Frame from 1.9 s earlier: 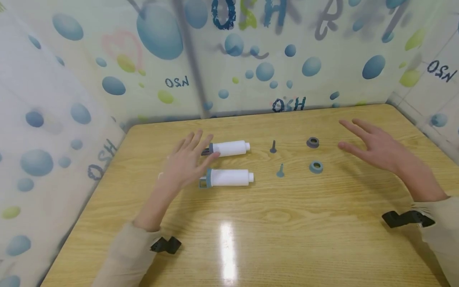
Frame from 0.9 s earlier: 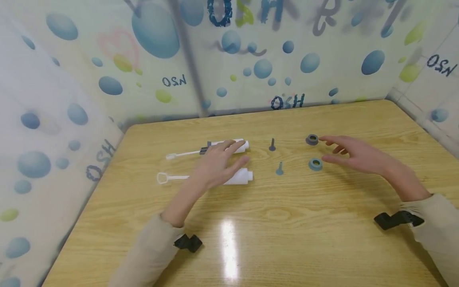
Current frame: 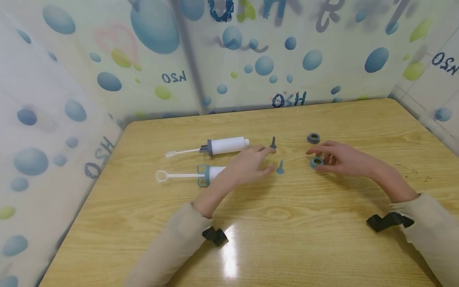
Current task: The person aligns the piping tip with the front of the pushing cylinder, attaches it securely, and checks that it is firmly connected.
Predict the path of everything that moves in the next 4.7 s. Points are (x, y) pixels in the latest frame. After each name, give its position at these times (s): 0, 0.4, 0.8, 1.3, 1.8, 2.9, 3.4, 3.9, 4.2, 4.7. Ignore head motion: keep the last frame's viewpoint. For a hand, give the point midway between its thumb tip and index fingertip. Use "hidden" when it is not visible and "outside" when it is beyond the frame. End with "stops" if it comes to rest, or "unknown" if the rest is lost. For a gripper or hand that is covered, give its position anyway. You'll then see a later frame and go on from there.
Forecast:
teal piping tip: (280, 167) (281, 166) (282, 166) (276, 156) (283, 150) (292, 153) (301, 152) (306, 150) (309, 153) (313, 158)
teal coupling ring: (316, 163) (316, 162) (316, 161) (317, 150) (312, 145) (303, 152) (305, 150) (304, 151) (301, 154) (298, 158)
left hand: (272, 160) (281, 167) (280, 166) (280, 157) (279, 153) (292, 156) (295, 156) (292, 151) (291, 151) (290, 154)
right hand: (308, 162) (310, 164) (311, 162) (314, 151) (311, 147) (303, 155) (304, 153) (305, 154) (302, 157) (300, 160)

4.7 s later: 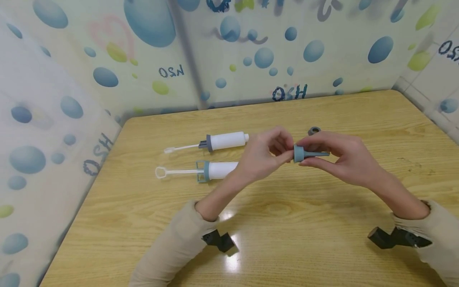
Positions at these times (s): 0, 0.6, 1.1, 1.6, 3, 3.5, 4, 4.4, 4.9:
white piping cylinder with teal handle: (224, 170) (224, 170) (224, 170) (224, 170) (230, 167) (242, 165) (252, 166) stops
teal piping tip: (313, 154) (316, 151) (315, 150) (316, 149) (312, 152) (300, 159) stops
teal coupling ring: (298, 154) (301, 152) (301, 150) (301, 148) (298, 152) (286, 160) stops
left hand: (290, 150) (291, 151) (267, 159) (244, 165) (236, 166) (251, 165) (263, 166) stops
right hand: (300, 156) (302, 154) (300, 151) (302, 150) (297, 152) (287, 161) (286, 163) (288, 161) (288, 160)

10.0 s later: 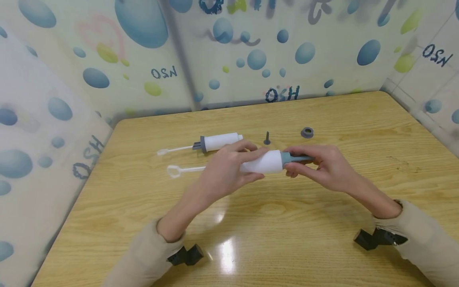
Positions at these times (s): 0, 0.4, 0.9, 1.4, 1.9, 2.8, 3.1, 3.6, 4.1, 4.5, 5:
left hand: (263, 163) (264, 162) (252, 162) (247, 163) (248, 167) (254, 161) (254, 151) (260, 139) (263, 134) (264, 134) (267, 137)
right hand: (281, 160) (284, 158) (286, 155) (276, 159) (275, 165) (277, 164) (285, 152) (296, 136) (301, 129) (299, 130) (300, 135)

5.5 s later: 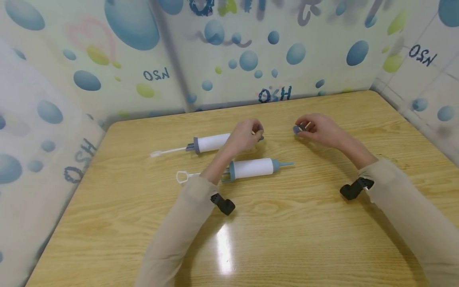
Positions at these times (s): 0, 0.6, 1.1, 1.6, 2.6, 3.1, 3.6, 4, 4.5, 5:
gray piping tip: (260, 136) (255, 129) (257, 137) (260, 141) (266, 143) (271, 143) (277, 144) stops
gray coupling ring: (298, 129) (292, 125) (282, 131) (274, 138) (272, 143) (271, 144) (268, 145) (266, 146) (264, 146) (267, 145)
left hand: (259, 132) (254, 133) (253, 139) (257, 143) (261, 146) (259, 142) (259, 144) (258, 144) stops
right hand: (294, 130) (288, 127) (279, 133) (273, 140) (271, 145) (271, 146) (267, 148) (265, 148) (263, 148) (266, 146)

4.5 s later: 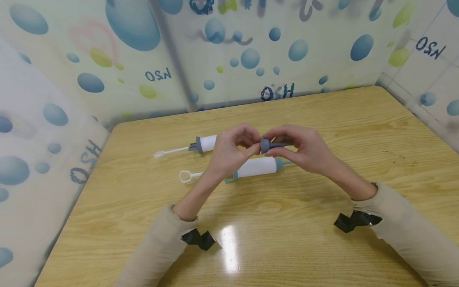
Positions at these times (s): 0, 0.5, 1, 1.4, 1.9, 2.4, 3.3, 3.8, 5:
white piping cylinder with gray handle: (210, 143) (210, 143) (210, 143) (210, 143) (210, 143) (216, 142) (218, 141) (226, 136) (238, 143)
gray piping tip: (279, 144) (282, 143) (285, 140) (289, 136) (291, 136) (291, 136) (292, 137) (293, 134) (289, 138)
gray coupling ring: (265, 145) (268, 143) (271, 140) (275, 137) (276, 136) (277, 136) (278, 136) (280, 135) (276, 139)
left hand: (257, 143) (257, 141) (241, 135) (229, 131) (219, 134) (211, 139) (213, 142) (226, 138) (241, 145)
right hand: (265, 147) (268, 145) (271, 140) (274, 137) (275, 136) (275, 137) (276, 136) (278, 135) (275, 139)

